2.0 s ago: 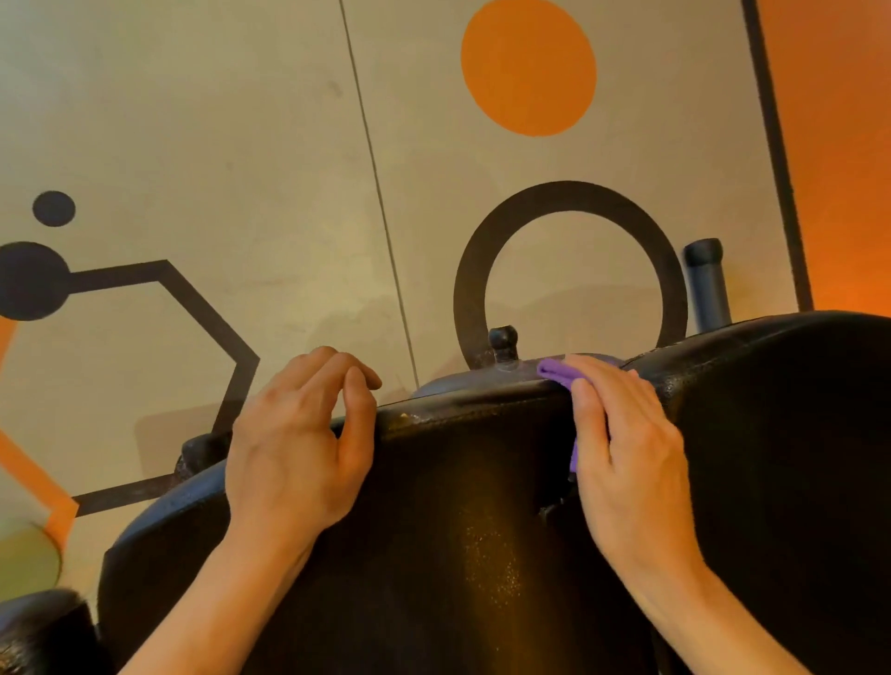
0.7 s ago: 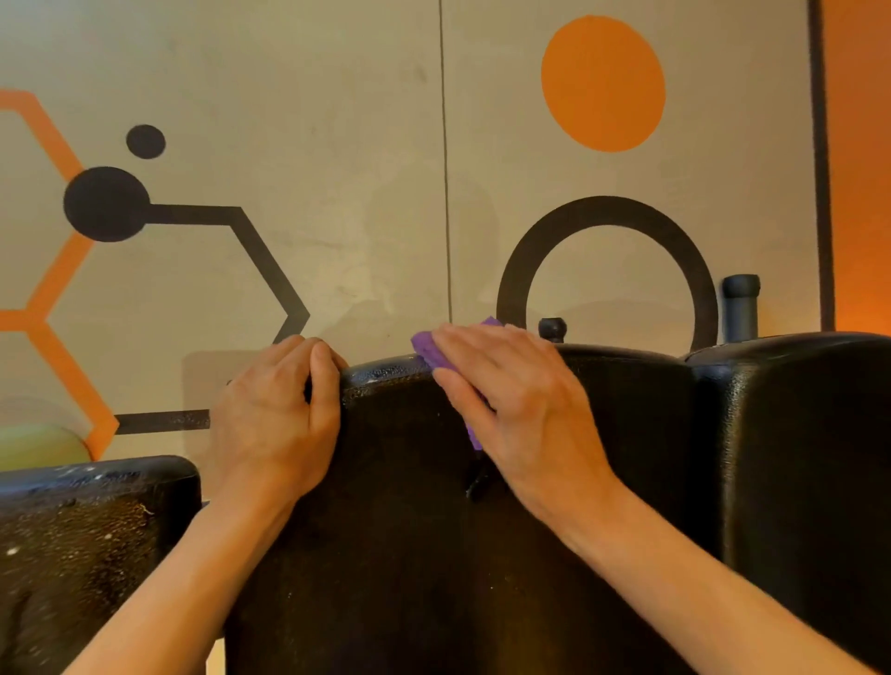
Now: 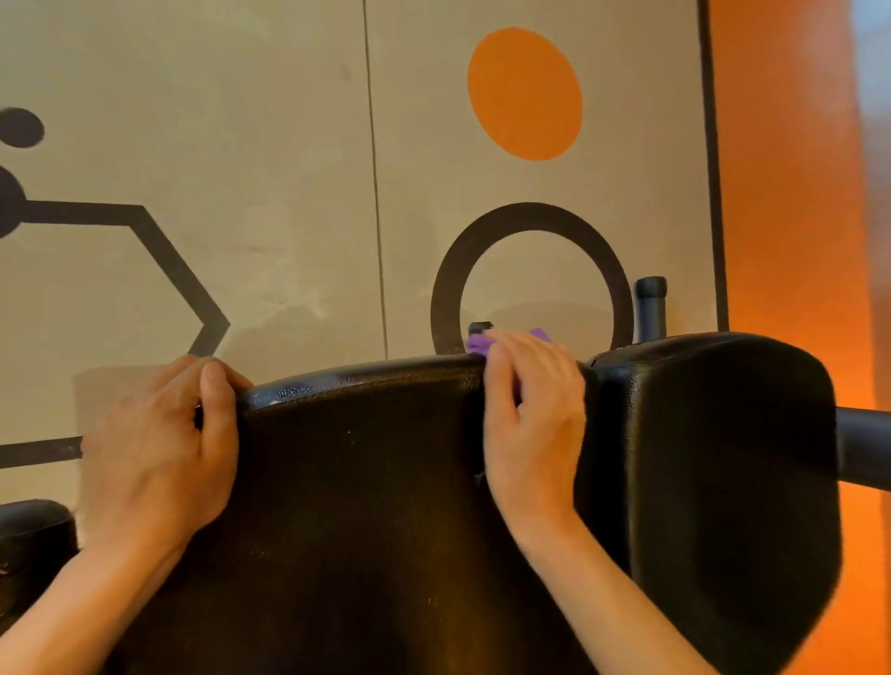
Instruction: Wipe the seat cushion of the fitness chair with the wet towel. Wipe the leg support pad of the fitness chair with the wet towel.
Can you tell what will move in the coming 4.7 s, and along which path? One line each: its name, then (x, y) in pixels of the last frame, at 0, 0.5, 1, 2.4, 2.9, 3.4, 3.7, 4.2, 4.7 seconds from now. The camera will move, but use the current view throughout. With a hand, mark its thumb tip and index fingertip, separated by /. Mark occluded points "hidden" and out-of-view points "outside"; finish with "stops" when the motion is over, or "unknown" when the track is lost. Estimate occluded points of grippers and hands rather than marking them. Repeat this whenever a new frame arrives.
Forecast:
purple towel: (498, 344) (344, 365) (289, 387) (291, 383) (137, 458) outside (99, 508) outside outside
left hand: (212, 355)/(246, 391) (214, 358)/(242, 399) (200, 358)/(230, 406) outside outside outside outside outside outside
right hand: (491, 349)/(472, 333) (309, 375)/(304, 351) (296, 427)/(283, 369) (293, 383)/(289, 356) (121, 524)/(89, 477) outside (98, 558)/(93, 500) outside outside

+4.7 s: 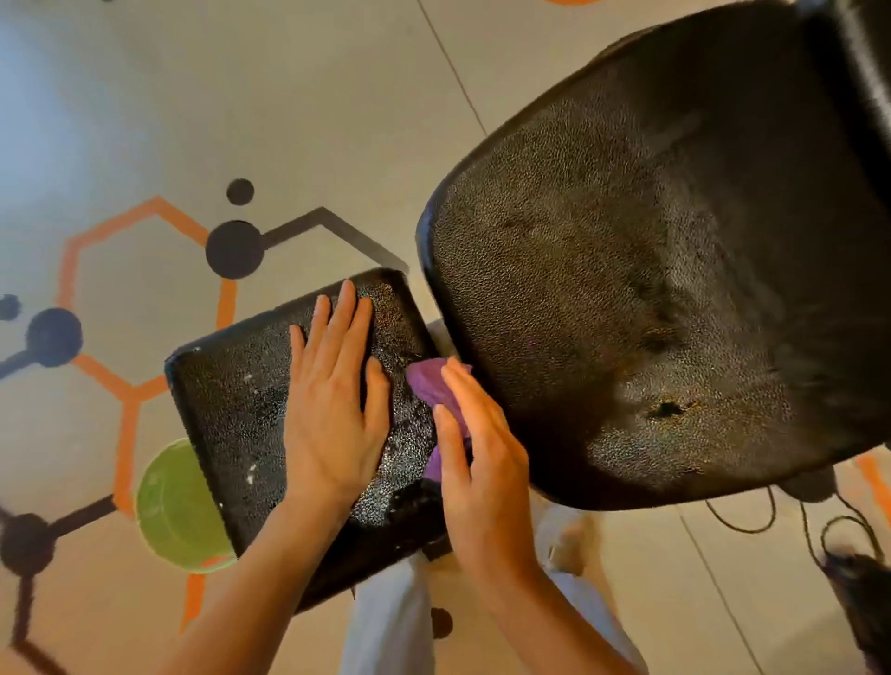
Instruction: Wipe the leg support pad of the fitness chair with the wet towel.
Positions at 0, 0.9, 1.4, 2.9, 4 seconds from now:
purple towel: (437, 397) (405, 344) (372, 285) (426, 477) (441, 461)
left hand: (376, 356)/(365, 292) (331, 400)/(329, 331) (331, 401)/(330, 329) (297, 423)/(327, 355) (286, 412)/(329, 355)
right hand: (437, 409)/(445, 360) (402, 376)/(426, 331) (383, 320)/(395, 265) (401, 474)/(472, 475) (418, 466)/(477, 435)

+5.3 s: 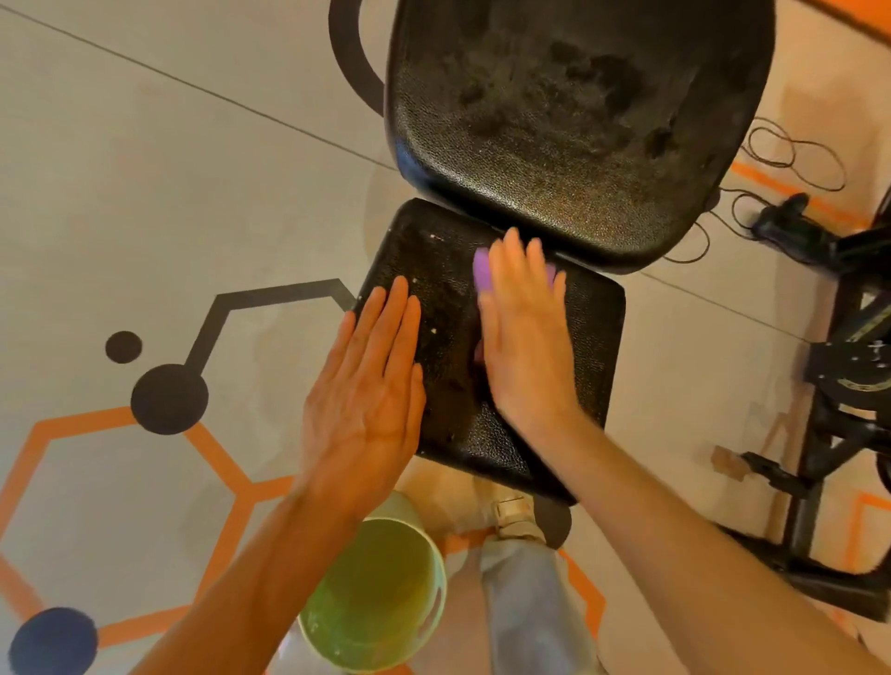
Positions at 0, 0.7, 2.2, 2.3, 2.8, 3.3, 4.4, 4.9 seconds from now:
purple towel: (490, 276) (439, 341) (365, 306) (383, 232) (349, 307) (385, 235) (328, 389) (372, 417)
left hand: (413, 360)/(406, 296) (380, 377)/(357, 309) (362, 388)/(318, 328) (364, 390)/(318, 326) (370, 393)/(318, 331) (382, 394)/(318, 328) (307, 305)/(329, 265) (282, 369)/(340, 354)
right hand: (489, 288)/(498, 237) (430, 363)/(418, 304) (371, 307)/(344, 282) (388, 218)/(369, 222) (337, 290)/(336, 312) (361, 194)/(381, 236) (301, 377)/(290, 372) unknown

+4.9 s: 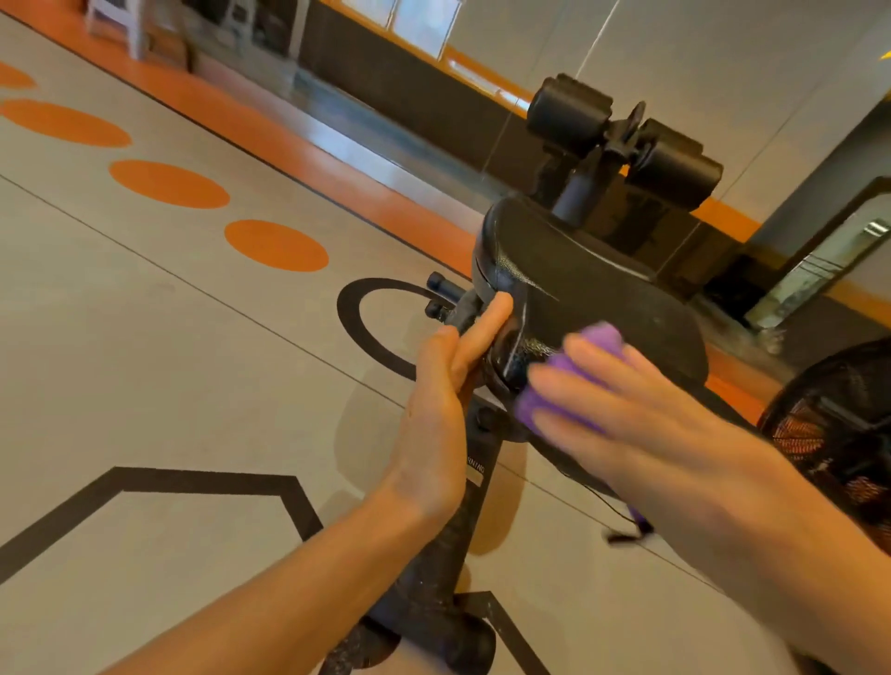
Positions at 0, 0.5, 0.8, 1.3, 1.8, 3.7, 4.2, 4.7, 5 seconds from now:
purple towel: (584, 369) (636, 419) (735, 479) (730, 474) (710, 441) hidden (719, 396) (753, 407) outside
left hand: (451, 321)/(529, 311) (487, 341)/(514, 287) (536, 333)/(554, 257) (558, 339)/(577, 274) (612, 392)/(628, 324) unknown

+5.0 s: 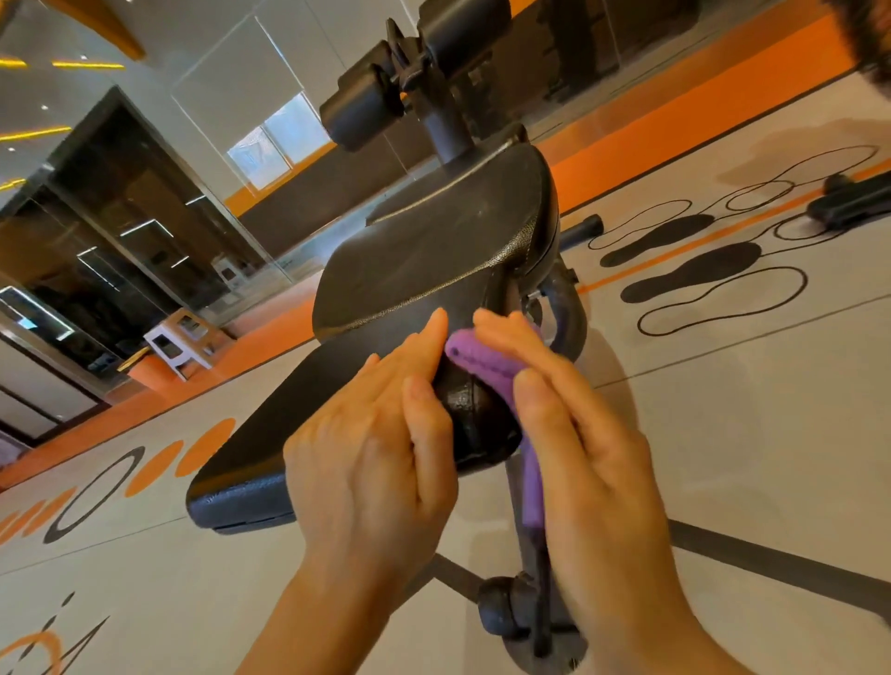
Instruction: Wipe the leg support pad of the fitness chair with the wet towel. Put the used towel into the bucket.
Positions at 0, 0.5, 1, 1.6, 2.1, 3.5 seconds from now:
purple towel: (512, 404) (500, 533) (453, 518) hidden hidden outside
left hand: (416, 365)/(444, 327) (417, 366)/(446, 322) (435, 389)/(453, 347) outside/(399, 585) unknown
right hand: (522, 353)/(457, 321) (518, 476)/(460, 419) (473, 419)/(464, 355) unknown

